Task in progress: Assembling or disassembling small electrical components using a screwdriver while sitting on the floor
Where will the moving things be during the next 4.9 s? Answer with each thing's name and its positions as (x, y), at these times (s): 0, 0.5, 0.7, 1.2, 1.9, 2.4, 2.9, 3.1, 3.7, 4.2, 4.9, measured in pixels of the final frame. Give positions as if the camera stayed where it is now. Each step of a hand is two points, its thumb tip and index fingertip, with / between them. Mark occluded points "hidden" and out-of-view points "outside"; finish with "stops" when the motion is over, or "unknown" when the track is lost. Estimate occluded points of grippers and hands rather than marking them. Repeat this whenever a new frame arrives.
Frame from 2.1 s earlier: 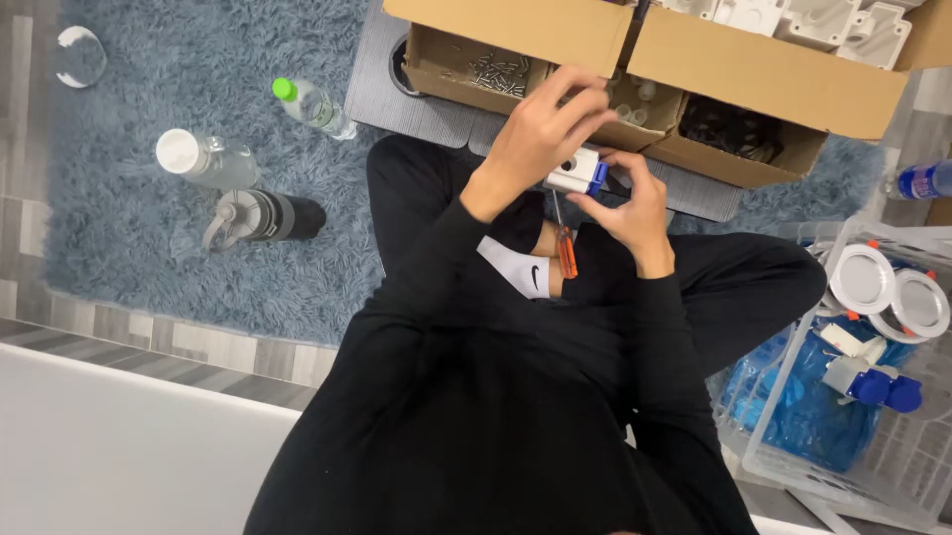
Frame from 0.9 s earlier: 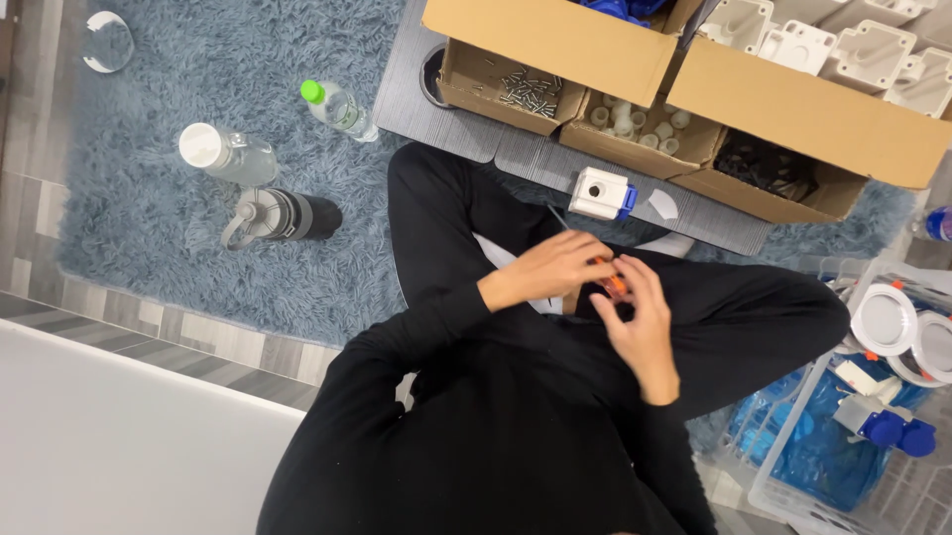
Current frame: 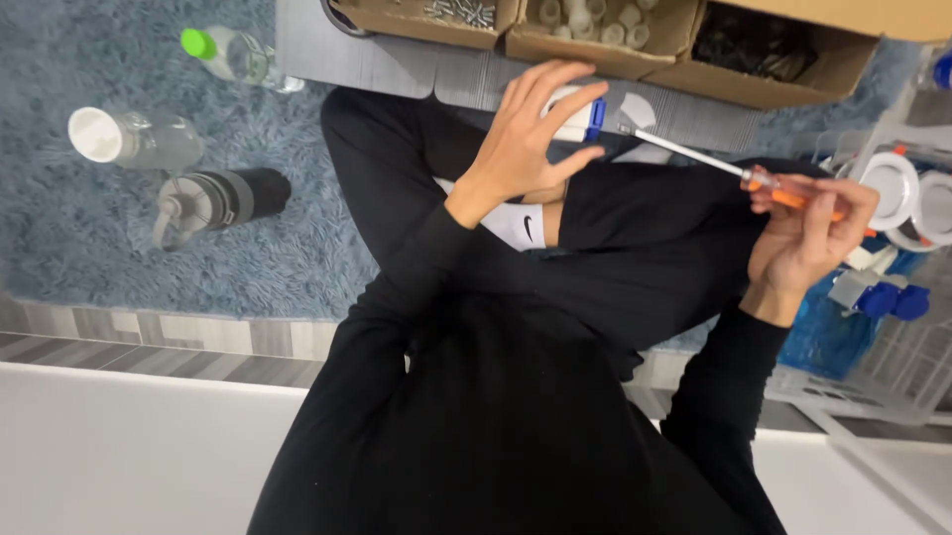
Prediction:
orange-handled screwdriver: (747, 175) (724, 170) (721, 168) (712, 170) (703, 172) (703, 174) (703, 171) (709, 170) stops
left hand: (604, 146)/(605, 88) (599, 138)/(602, 99) (590, 139)/(603, 100) (581, 142)/(603, 96) stops
right hand: (827, 192)/(825, 190) (805, 177)/(805, 177) (803, 169)/(801, 169) (765, 174)/(769, 174) (752, 175)/(752, 171) (757, 165)/(745, 170) (765, 164)/(741, 158) (747, 177)/(760, 158) (749, 187)/(769, 165) (746, 186)/(768, 166) (771, 166)/(753, 157)

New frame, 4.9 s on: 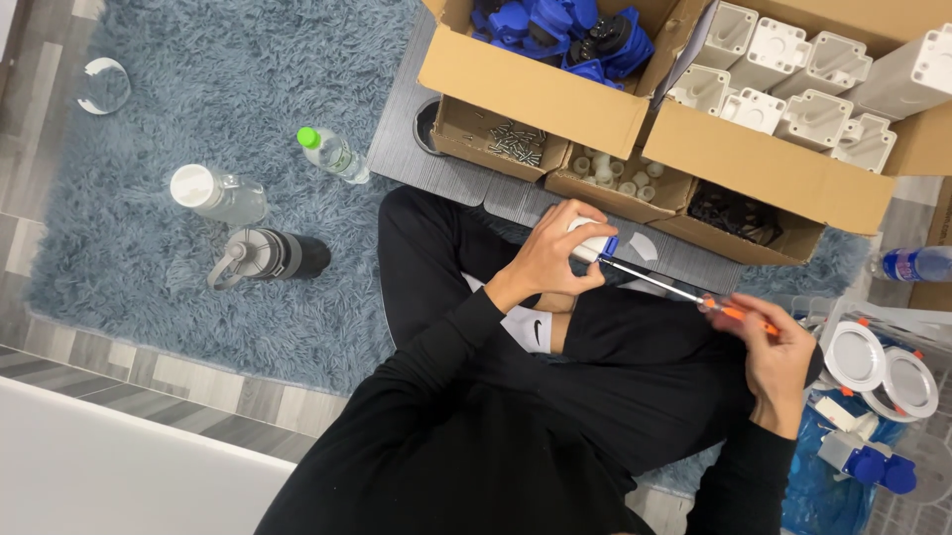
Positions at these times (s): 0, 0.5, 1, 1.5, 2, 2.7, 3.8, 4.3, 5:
left hand: (593, 260)/(613, 234) (595, 260)/(613, 233) (596, 260)/(615, 233) (597, 260)/(615, 233) (598, 260)/(615, 233) (611, 252)/(622, 249) (601, 260)/(607, 216) (585, 260)/(604, 234) (602, 255)/(605, 244)
right hand: (747, 307)/(732, 297) (735, 319)/(747, 304) (737, 323)/(753, 307) (742, 319)/(750, 307) (744, 311)/(739, 305) (760, 321)/(757, 313) (758, 324)/(757, 308) (769, 319)/(762, 314) (758, 317)/(751, 312)

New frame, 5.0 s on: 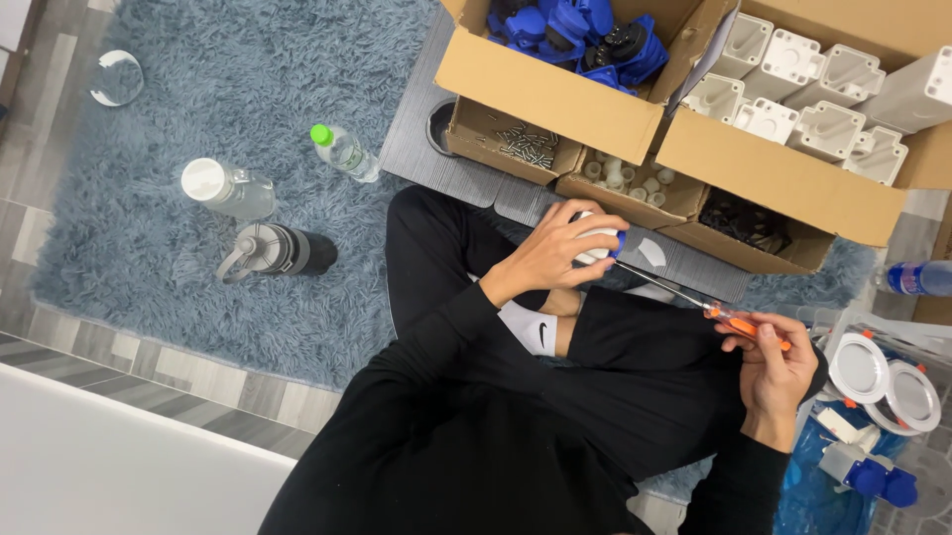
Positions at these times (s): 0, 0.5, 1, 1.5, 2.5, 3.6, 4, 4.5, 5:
right hand: (765, 326)/(758, 320) (768, 323)/(760, 318) (746, 320)/(737, 316) (748, 318)/(737, 299) (745, 329)/(760, 315) (740, 329)/(753, 314) (741, 318)/(742, 311) (748, 315)/(741, 313) (757, 313)/(740, 307)

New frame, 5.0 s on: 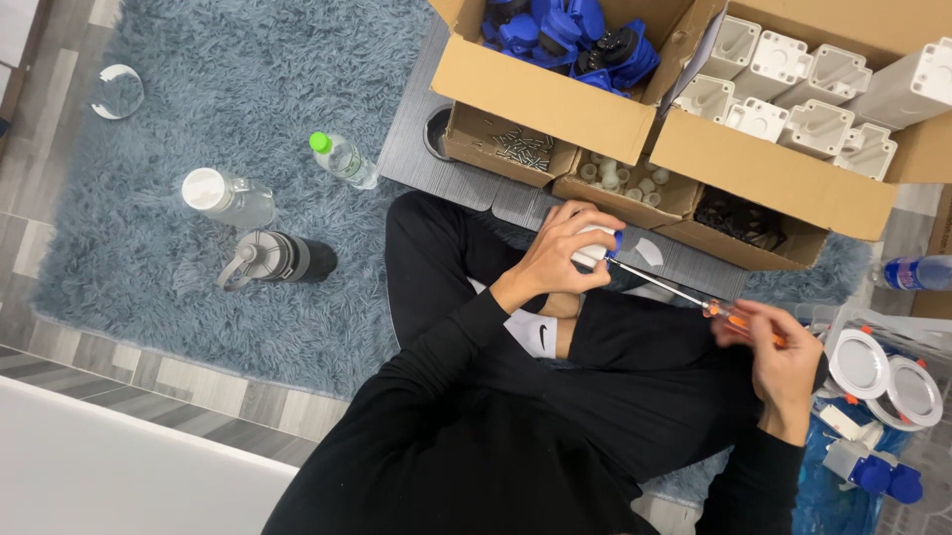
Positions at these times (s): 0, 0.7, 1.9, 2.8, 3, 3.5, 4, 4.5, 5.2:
left hand: (601, 259)/(612, 252) (600, 258)/(612, 251) (601, 260)/(611, 252) (615, 258)/(622, 254) (588, 215)/(593, 208) (539, 165)/(530, 167) (610, 270)/(614, 220) (601, 251)/(615, 229) (608, 260)/(616, 245)
right hand: (754, 309)/(736, 304) (742, 310)/(732, 307) (737, 324)/(738, 314) (739, 336)/(750, 332) (741, 334)/(751, 333) (735, 341)/(751, 336) (760, 325)/(763, 321) (773, 328)/(774, 326) (758, 324)/(758, 323)

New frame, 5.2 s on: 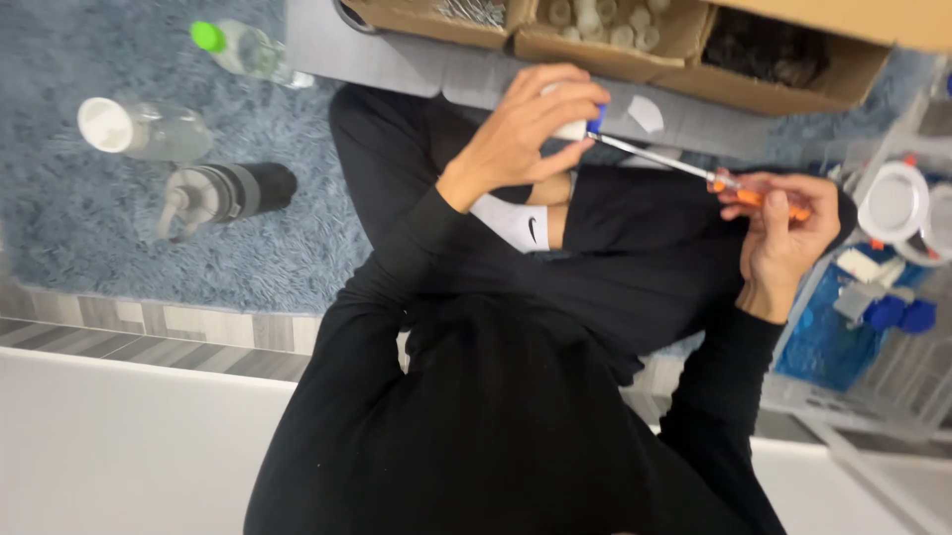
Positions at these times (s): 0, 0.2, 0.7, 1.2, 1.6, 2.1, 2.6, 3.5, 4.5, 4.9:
left hand: (590, 139)/(598, 116) (590, 141)/(602, 117) (586, 140)/(602, 127) (575, 142)/(598, 130) (575, 142)/(593, 134) (577, 140)/(594, 135) (575, 137)/(593, 135) (575, 136)/(593, 134) (571, 137)/(586, 135) (569, 137)/(581, 134)
right hand: (778, 189)/(779, 186) (787, 188)/(755, 178) (740, 199)/(755, 190) (750, 184)/(746, 180) (770, 172)/(730, 175) (742, 201)/(764, 188) (745, 191)/(753, 179) (775, 169)/(739, 174) (756, 178)/(730, 183) (754, 187)/(738, 181)

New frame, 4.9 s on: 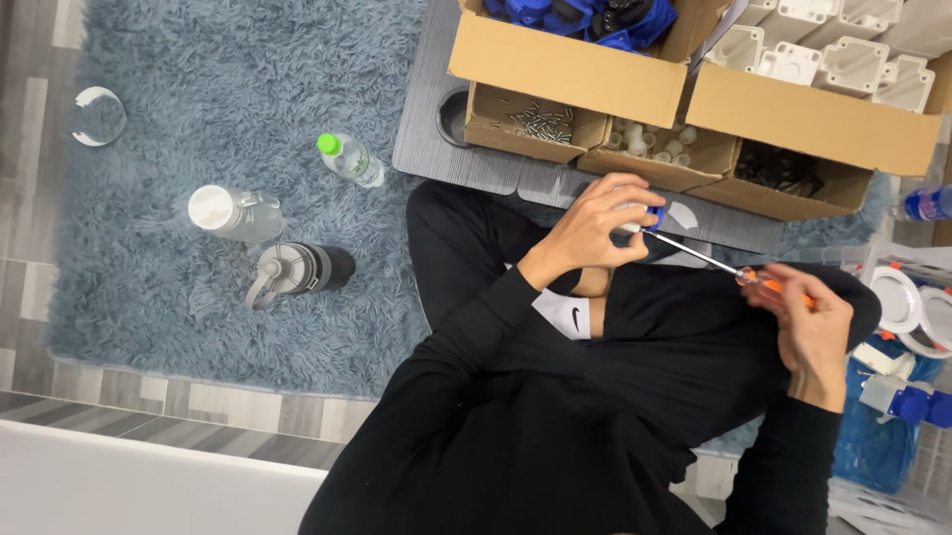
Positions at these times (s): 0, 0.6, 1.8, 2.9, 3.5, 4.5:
orange-handled screwdriver: (739, 273) (740, 279) (758, 286) (763, 271) (752, 272) (742, 274)
left hand: (635, 227)/(649, 224) (635, 230)/(647, 227) (659, 234)/(669, 229) (657, 244)/(662, 187) (640, 231)/(655, 213) (648, 233)/(661, 224)
right hand: (785, 273)/(767, 270) (758, 298)/(769, 274) (798, 301)/(798, 297) (810, 296)/(811, 284) (813, 286)/(810, 282) (803, 282)/(801, 282)

